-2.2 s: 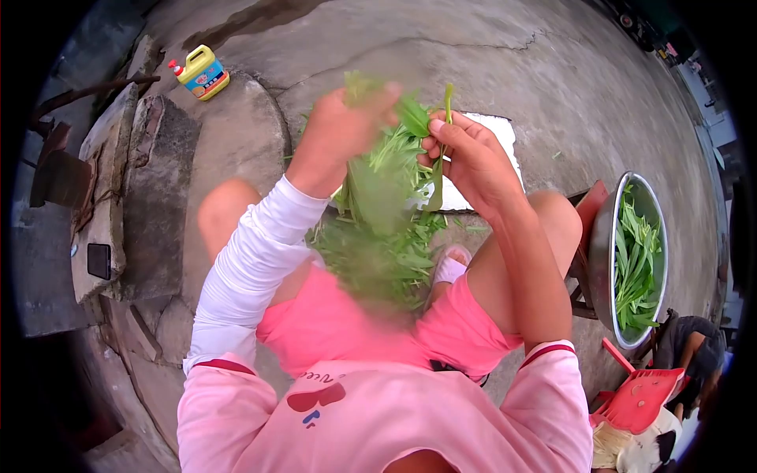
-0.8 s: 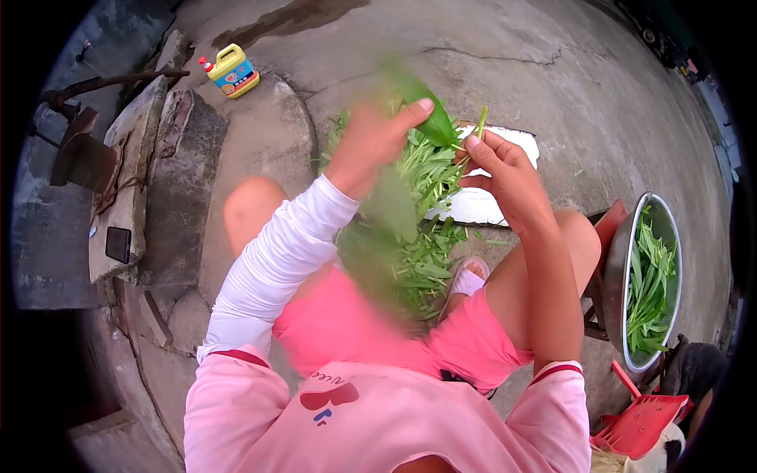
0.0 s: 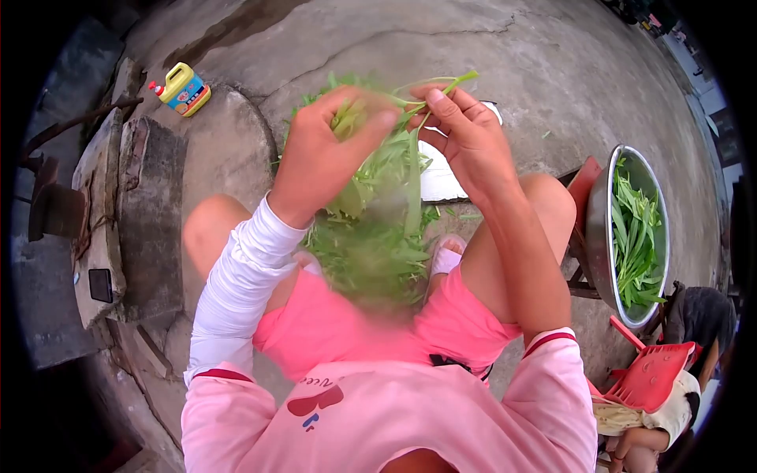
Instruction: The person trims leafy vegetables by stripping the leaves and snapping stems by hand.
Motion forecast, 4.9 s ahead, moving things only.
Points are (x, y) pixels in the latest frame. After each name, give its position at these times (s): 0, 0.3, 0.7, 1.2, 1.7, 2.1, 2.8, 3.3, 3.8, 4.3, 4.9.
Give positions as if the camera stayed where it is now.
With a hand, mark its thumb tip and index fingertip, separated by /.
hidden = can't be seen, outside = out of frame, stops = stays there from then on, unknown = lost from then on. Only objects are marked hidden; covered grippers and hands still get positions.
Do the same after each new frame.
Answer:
short water spinach sprig: (422, 106) (412, 109) (403, 118) (402, 130) (400, 129) (405, 127) stops
right hand: (434, 92)/(416, 94) (428, 96)/(410, 93) (413, 112)/(405, 102) (404, 127)/(404, 118) (403, 128)/(399, 117) (406, 124)/(405, 120) (407, 123)/(403, 124) (412, 119)/(407, 120) (406, 128)/(407, 129) (405, 126)/(399, 128) (402, 129)/(397, 129)

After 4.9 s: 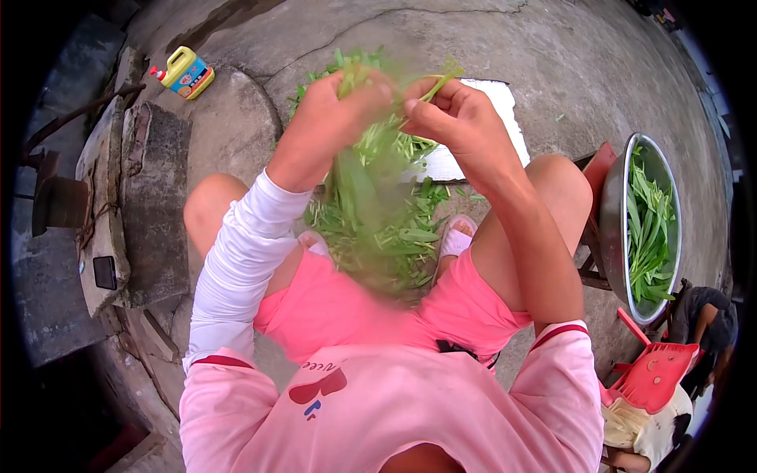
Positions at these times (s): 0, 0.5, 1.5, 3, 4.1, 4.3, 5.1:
bunch of trimmed water spinach stems: (349, 136) (358, 130) (298, 147) (314, 112) (333, 117) (350, 122) (376, 147)
short water spinach sprig: (414, 105) (430, 101) hidden hidden hidden hidden hidden
long leafy water spinach stalk: hidden hidden hidden (422, 118) (441, 162) (442, 163) (434, 121)
left hand: (384, 85)/(387, 90) (400, 84)/(399, 94) (325, 120)/(315, 112) (362, 47)/(365, 51) (379, 73)/(378, 75) (397, 85)/(392, 81) (431, 118)/(418, 115)
right hand: (410, 102)/(404, 102) (427, 91)/(414, 92) (466, 77)/(452, 75) (416, 79)/(398, 83) (408, 104)/(395, 110) (415, 92)/(407, 103) (435, 69)/(423, 66)

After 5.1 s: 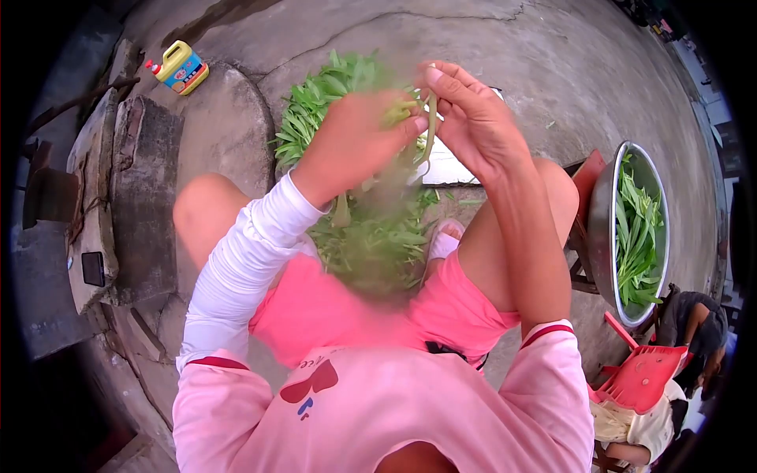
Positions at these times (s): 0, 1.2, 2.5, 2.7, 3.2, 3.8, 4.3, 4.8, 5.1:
bunch of trimmed water spinach stems: (373, 148) (319, 113) (371, 171) (373, 179) (334, 135) (325, 125) (359, 147) (351, 145) (343, 153)
long leafy water spinach stalk: (431, 124) (462, 122) (466, 113) (467, 105) (412, 145) (435, 151) (424, 136) stops
left hand: (428, 121)/(415, 118) (370, 83)/(365, 79) (384, 161)/(394, 146) (373, 167)/(392, 157) (381, 72)/(392, 82) (380, 82)/(372, 70) (416, 108)/(407, 114) (395, 81)/(403, 99) (409, 101)/(412, 115)
right hand: (434, 73)/(423, 70) (482, 60)/(457, 59) (504, 53)/(473, 43) (503, 52)/(468, 38) (400, 95)/(394, 87) (433, 88)/(428, 94) (437, 68)/(425, 66) (423, 86)/(413, 88) (436, 75)/(416, 78)

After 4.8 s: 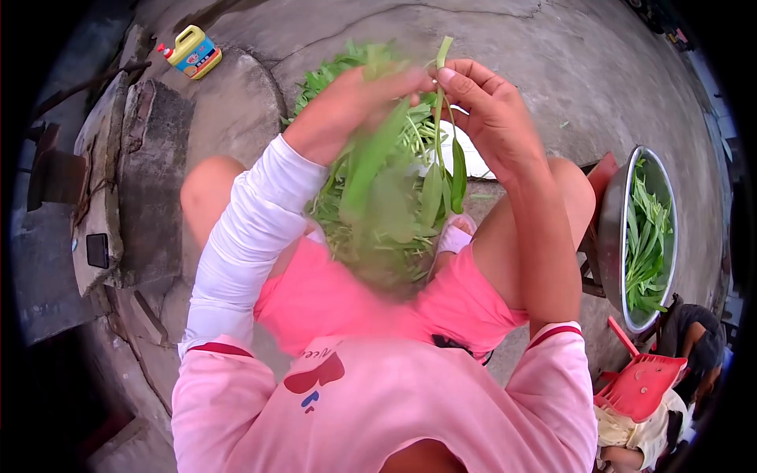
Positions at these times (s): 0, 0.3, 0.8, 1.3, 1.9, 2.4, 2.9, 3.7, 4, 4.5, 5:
bunch of trimmed water spinach stems: (369, 130) (362, 137) (358, 121) (373, 133) (356, 155) (376, 155) (381, 133) (357, 119) (364, 110) (345, 107) (340, 91)
long leafy water spinach stalk: (439, 124) (445, 123) (473, 106) (486, 113) (500, 117) (499, 118) (517, 108) (479, 111) (431, 131) (428, 123) (470, 106)
left hand: (417, 67)/(423, 87) (432, 88)/(433, 103) (422, 86)/(417, 90) (440, 110)/(434, 89) (433, 108)/(439, 123) (435, 112)/(430, 122) (425, 145)/(422, 136) (418, 74)/(419, 74) (402, 48)/(415, 59) (391, 43)/(401, 58) (351, 12)/(371, 29)
right hand: (445, 74)/(434, 76) (459, 65)/(438, 67) (505, 54)/(480, 46) (504, 55)/(476, 48) (516, 57)/(489, 48) (520, 55)/(497, 50) (543, 57)/(522, 45) (497, 58)/(473, 50) (439, 77)/(423, 85) (430, 102)/(418, 107) (497, 53)/(490, 56)

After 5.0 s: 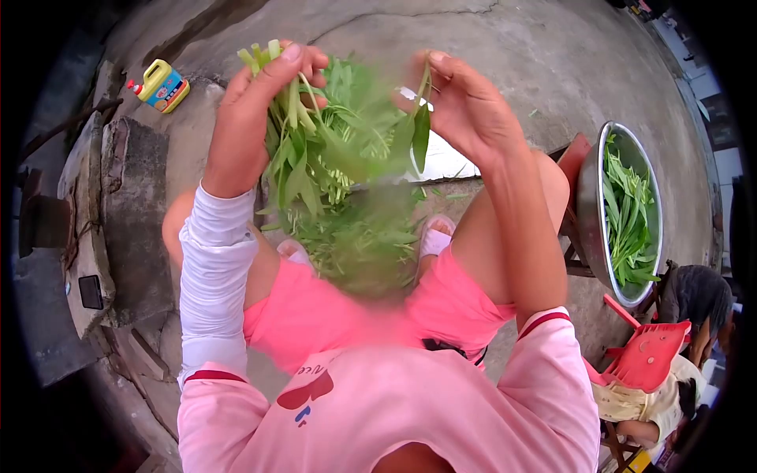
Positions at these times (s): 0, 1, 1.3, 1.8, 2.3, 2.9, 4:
bunch of trimmed water spinach stems: (290, 118) (319, 170) (329, 165) (324, 146) (348, 169) (332, 164) (317, 143)
long leafy water spinach stalk: (419, 112) (411, 137) (400, 135) (421, 120) (415, 117) (422, 96) (396, 109)
left hand: (289, 41)/(312, 53) (384, 114)/(398, 127) (386, 107)/(390, 121) (381, 111)/(377, 113) (408, 127)/(397, 136) (377, 113)/(377, 121) (358, 80)/(362, 83)
right hand: (438, 56)/(432, 59) (424, 65)/(412, 70) (409, 70)/(392, 79) (424, 63)/(408, 65) (425, 61)/(410, 63) (462, 44)/(449, 48) (402, 70)/(388, 81)

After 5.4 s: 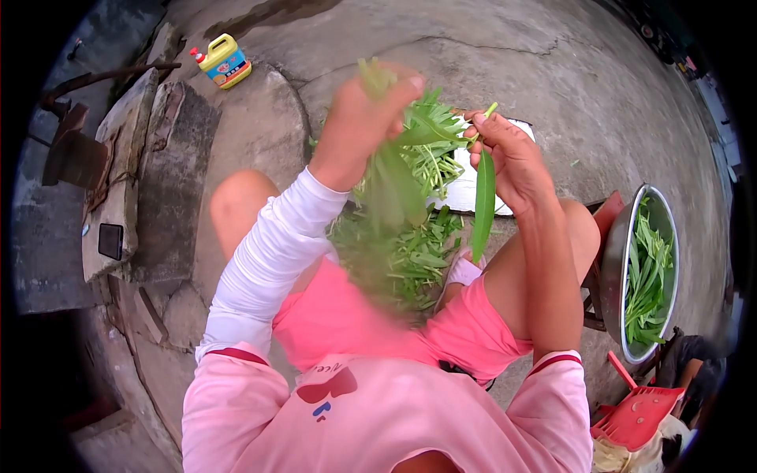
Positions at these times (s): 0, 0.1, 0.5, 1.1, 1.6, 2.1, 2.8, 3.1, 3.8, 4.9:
bunch of trimmed water spinach stems: (384, 142) (379, 138) (384, 154) (406, 167) (442, 177) (400, 148) (381, 144) (412, 177) (409, 184) (433, 179)
long leafy water spinach stalk: (467, 140) (473, 140) (489, 129) (503, 125) (512, 130) (478, 114) (499, 119) (488, 123) (491, 128) (507, 120)
left hand: (417, 84)/(416, 83) (412, 79)/(413, 82) (448, 124)/(443, 124) (458, 132)/(453, 139) (465, 191)/(476, 171) (442, 101)/(436, 109) (440, 123)/(427, 132) (471, 165)/(460, 159) (471, 166)/(461, 163) (464, 194)/(450, 186)
right hand: (480, 114)/(467, 116) (484, 111)/(470, 112) (506, 103)/(496, 105) (522, 99)/(513, 103) (530, 100)/(516, 100) (504, 106)/(486, 107) (521, 100)/(514, 100) (506, 99)/(504, 100) (511, 99)/(511, 100) (534, 97)/(515, 95)

